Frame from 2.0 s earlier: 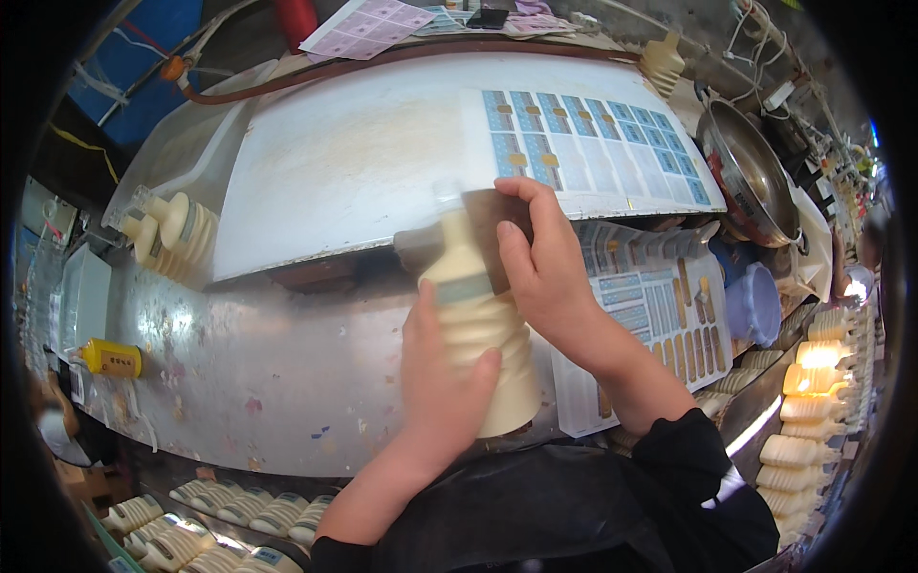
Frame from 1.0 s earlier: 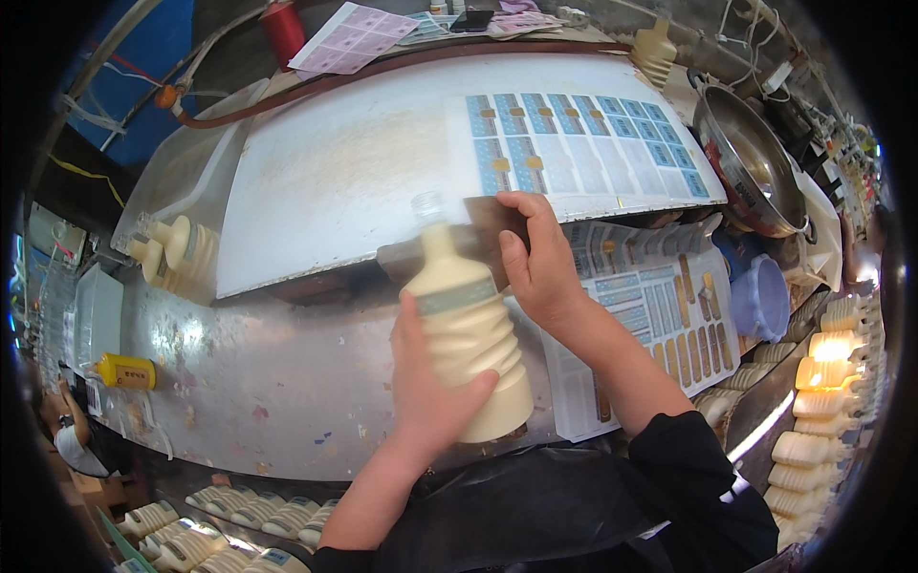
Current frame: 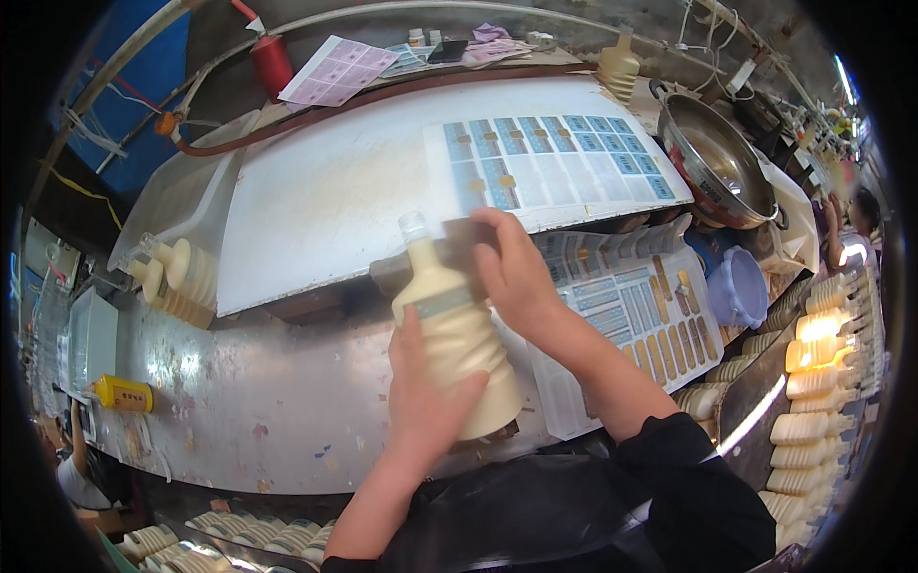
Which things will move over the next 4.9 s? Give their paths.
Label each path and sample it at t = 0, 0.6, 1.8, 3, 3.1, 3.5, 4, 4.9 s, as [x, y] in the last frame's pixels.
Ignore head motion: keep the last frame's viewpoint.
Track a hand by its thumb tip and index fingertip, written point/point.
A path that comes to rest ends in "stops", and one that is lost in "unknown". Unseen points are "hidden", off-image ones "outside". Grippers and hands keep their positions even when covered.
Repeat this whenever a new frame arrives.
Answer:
flat brown scraper: [465, 244] [596, 221] hidden [526, 439] stops
small blue rectangular label: [627, 163] [627, 163] [472, 418] [469, 409] stops
left hand: [480, 375]/[402, 307] [459, 392]/[384, 336] [434, 411]/[404, 369] [453, 404]/[402, 366] stops
right hand: [478, 248]/[472, 217] [604, 179]/[596, 176] [503, 432]/[503, 426] [477, 399]/[490, 357] [477, 399]/[489, 359] [478, 402]/[492, 361] [479, 400]/[494, 356] [486, 401]/[490, 352]

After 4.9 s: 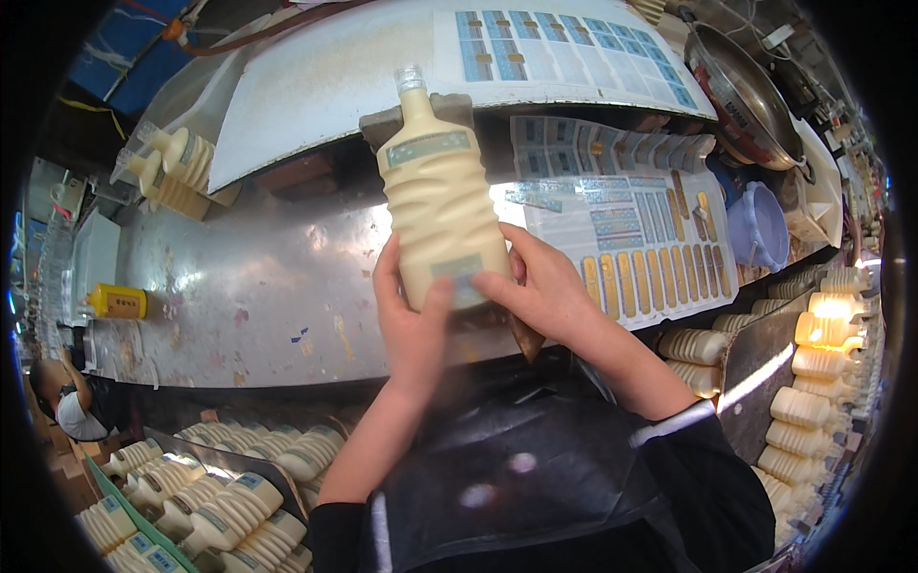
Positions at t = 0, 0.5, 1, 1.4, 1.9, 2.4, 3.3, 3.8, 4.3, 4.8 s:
flat brown scraper: [526, 338] [524, 333] [522, 333] [467, 266] [477, 265] [485, 273] [477, 275] [504, 259] [472, 269] [488, 304]
left hand: [446, 281]/[394, 237] [462, 287]/[397, 237] [461, 288]/[396, 236] [463, 292]/[396, 236] [438, 268]/[390, 232] [428, 262]/[396, 230] [452, 269]/[392, 232] [457, 283]/[394, 237] [443, 299]/[400, 250] [453, 302]/[407, 254]
right hand: [479, 279]/[489, 230] [475, 274]/[489, 237] [476, 271]/[491, 235] [487, 259]/[479, 228] [492, 274]/[501, 228] [513, 276]/[498, 262] [486, 275]/[506, 242] [505, 261]/[518, 226] [500, 286]/[486, 275] [468, 321]/[444, 297]

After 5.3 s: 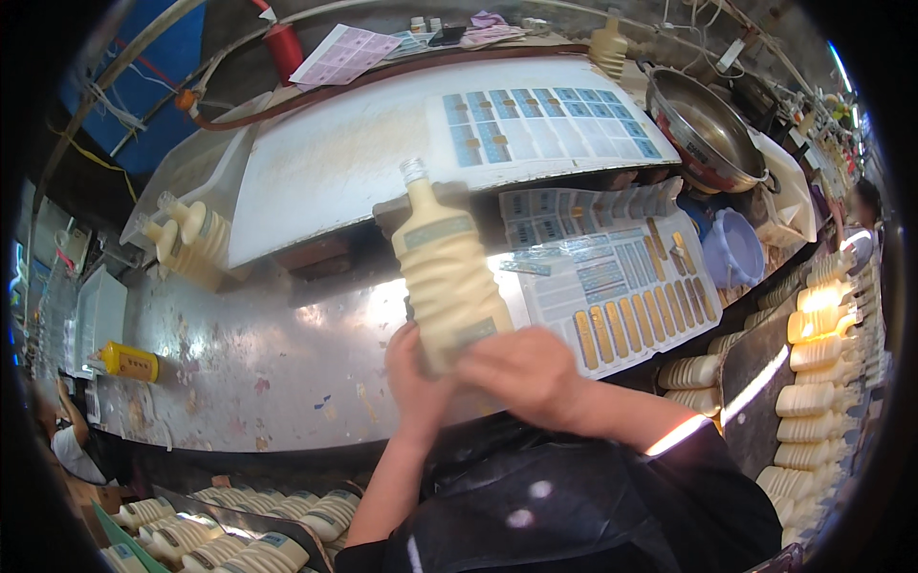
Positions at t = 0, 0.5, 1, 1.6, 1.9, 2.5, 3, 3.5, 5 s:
flat brown scraper: [511, 387] [525, 412] [552, 416] [583, 421] [554, 378] [502, 291] [497, 299] [494, 299] [509, 290]
long gold strip label: [585, 340] [585, 340] [584, 339] [541, 348] [485, 314] [434, 239] [436, 241] stops
left hand: [459, 359]/[422, 328] [459, 352]/[417, 318] [464, 362]/[468, 331] [535, 361]/[531, 344] [466, 320]/[458, 314] [403, 253]/[398, 257] [415, 242]/[399, 233] [418, 245]/[399, 235] [425, 244]/[404, 230]
right hand: [487, 372]/[470, 354] [493, 341]/[483, 304] [589, 386]/[589, 360] [556, 359]/[540, 343] [505, 325]/[493, 300] [462, 231]/[470, 238] [460, 238]/[471, 243] [460, 240]/[471, 240] [462, 227]/[456, 223]

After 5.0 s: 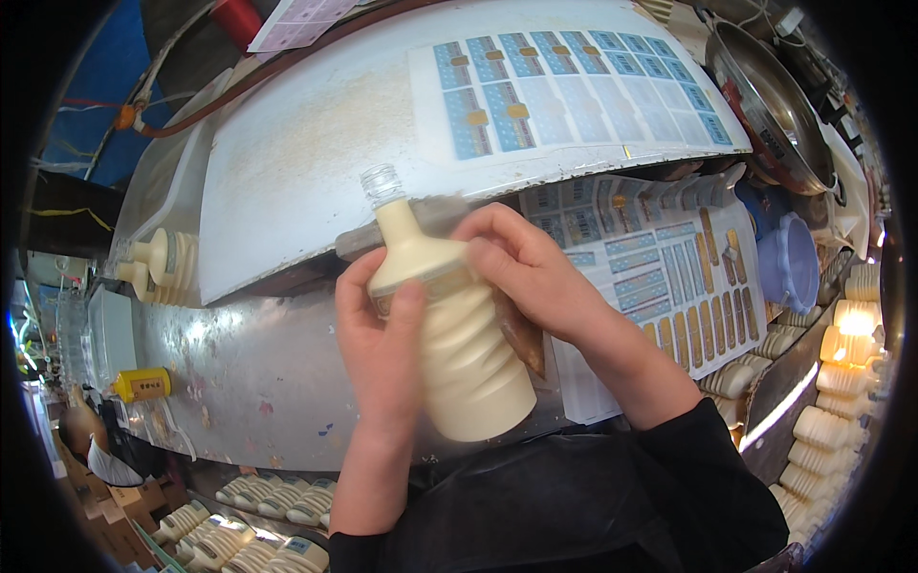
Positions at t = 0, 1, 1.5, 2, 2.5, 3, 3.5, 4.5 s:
cream ribbed bottle: [450, 324] [451, 323] [451, 325] [448, 325] [442, 330] [439, 332] [445, 330] [431, 335]
flat brown scraper: [526, 341] [523, 337] [500, 236] [537, 323] [519, 340] [526, 340] [529, 333] [493, 351]
left hand: [413, 283]/[386, 256] [409, 283]/[389, 256] [386, 281]/[384, 252] [347, 293]/[403, 262] [373, 281]/[395, 263] [372, 284]/[387, 263] [397, 285]/[403, 264] [416, 295]/[398, 258]
right hand: [462, 253]/[456, 242] [470, 244]/[458, 241] [511, 247]/[513, 211] [516, 252]/[498, 234] [451, 270]/[461, 248] [459, 268]/[464, 246] [469, 265]/[472, 240] [444, 281]/[470, 237]

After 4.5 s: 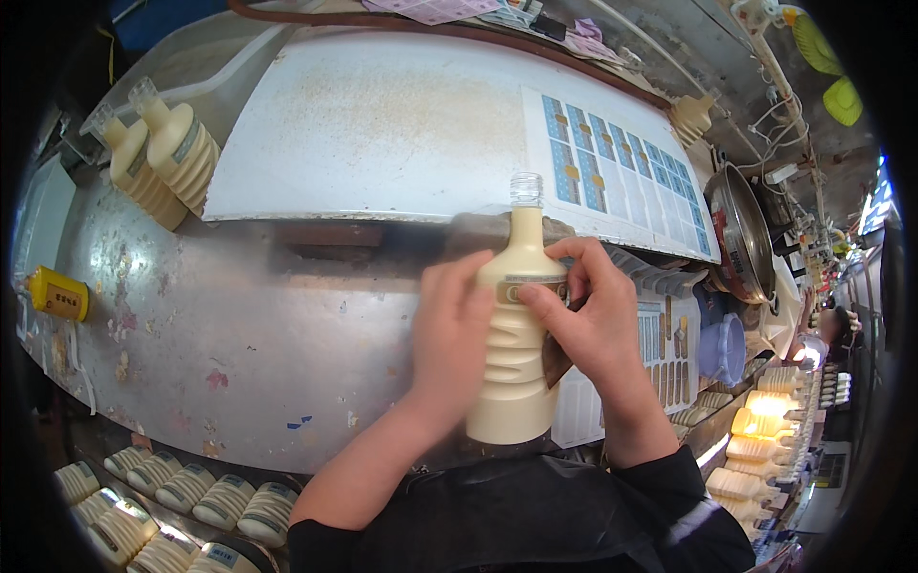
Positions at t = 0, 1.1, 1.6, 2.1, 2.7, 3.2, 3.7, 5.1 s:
flat brown scraper: [555, 358] [569, 388] [566, 353] [564, 354] [574, 352] [576, 351] [577, 350] hidden
long gold strip label: [522, 292] [503, 290] [501, 292] [500, 291] [502, 292] [502, 294] [509, 292] [529, 293]
left hand: [497, 295]/[476, 256] [507, 322]/[461, 257] [484, 265]/[471, 253] [481, 265]/[476, 254] [474, 274]/[473, 258] [455, 265]/[473, 255] [478, 273]/[481, 256] [445, 270]/[490, 252]
right hand: [532, 289]/[556, 261] [540, 327]/[530, 275] [534, 282]/[517, 273] [532, 283]/[517, 269] [540, 281]/[517, 275] [543, 282]/[517, 271] [544, 282]/[519, 269] [541, 385]/[528, 351]

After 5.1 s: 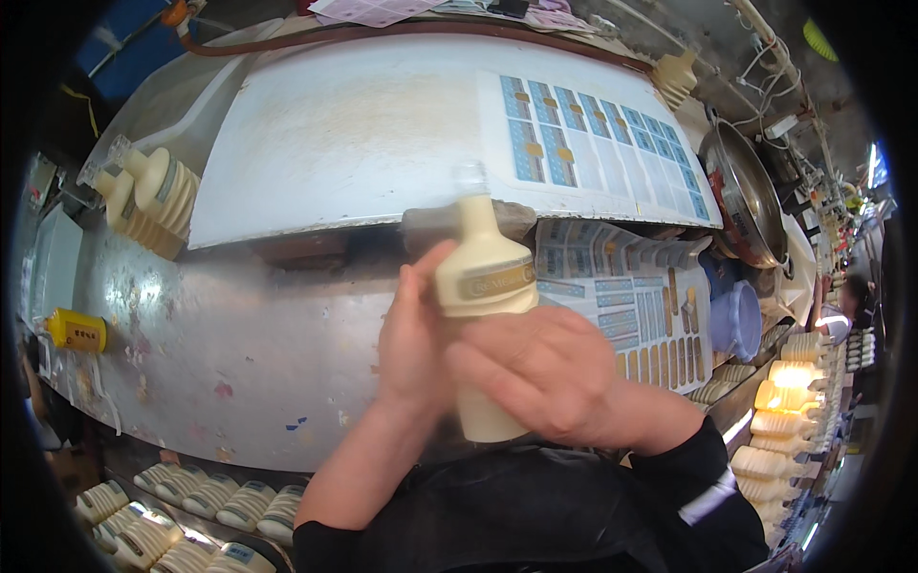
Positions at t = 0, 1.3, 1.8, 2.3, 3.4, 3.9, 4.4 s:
cream ribbed bottle: [489, 307] [494, 324] [484, 332] [491, 330] [490, 325] [486, 324] [482, 321]
flat brown scraper: hidden [531, 223] [484, 219] [506, 226] [506, 222] [520, 223] [528, 223]
long gold strip label: [495, 281] [498, 284] [478, 285] [489, 282] [486, 279] [470, 286] [470, 282]
left hand: [403, 268]/[452, 243] [452, 281]/[453, 254] [409, 276]/[456, 252] [464, 274]/[449, 257] [441, 266]/[459, 259] [465, 323]/[410, 259] [490, 350]/[407, 266]
right hand: [500, 377]/[471, 344] [545, 231]/[554, 182] [494, 242]/[492, 185] [520, 241]/[525, 190] [519, 233]/[524, 184] [532, 242]/[540, 193] [535, 234]/[548, 190]

